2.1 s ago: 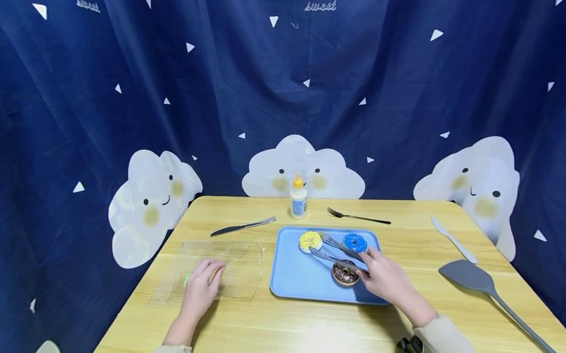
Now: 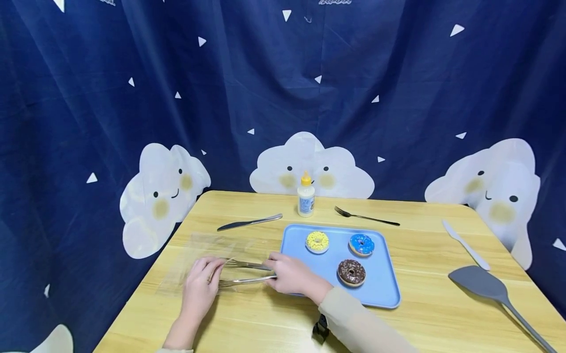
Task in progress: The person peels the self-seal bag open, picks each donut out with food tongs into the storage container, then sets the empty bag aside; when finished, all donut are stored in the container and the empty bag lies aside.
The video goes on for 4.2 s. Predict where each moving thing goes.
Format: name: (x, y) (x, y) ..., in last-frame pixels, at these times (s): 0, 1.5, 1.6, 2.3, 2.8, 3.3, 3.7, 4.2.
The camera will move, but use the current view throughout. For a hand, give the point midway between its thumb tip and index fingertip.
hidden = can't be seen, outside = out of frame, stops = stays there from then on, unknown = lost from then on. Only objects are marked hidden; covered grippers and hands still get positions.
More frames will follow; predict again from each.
metal food tongs: (245, 273) (223, 263) (222, 263) (219, 261) (217, 261) (216, 261) (225, 262) (249, 259)
green frosted donut: (189, 268) (189, 268) (189, 268) (184, 261) (182, 260) (182, 263) (191, 259) (214, 252)
right hand: (261, 275) (232, 273) (231, 273) (230, 279) (227, 274) (226, 275) (237, 269) (263, 266)

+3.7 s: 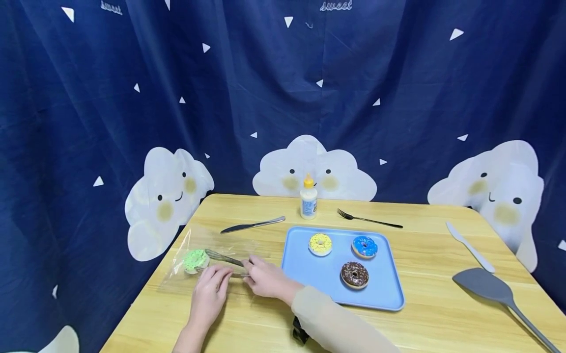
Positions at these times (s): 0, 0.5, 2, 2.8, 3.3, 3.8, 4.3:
metal food tongs: (228, 265) (252, 261) (343, 282) (357, 276) (404, 263) (437, 268) (434, 272)
green frosted donut: (195, 261) (219, 254) (303, 266) stops
left hand: (228, 274) (230, 272) (229, 268) (229, 268) (231, 267) (237, 265) (242, 276)
right hand: (240, 271) (266, 268) (358, 291) (375, 288) (419, 277) (454, 286) (451, 289)

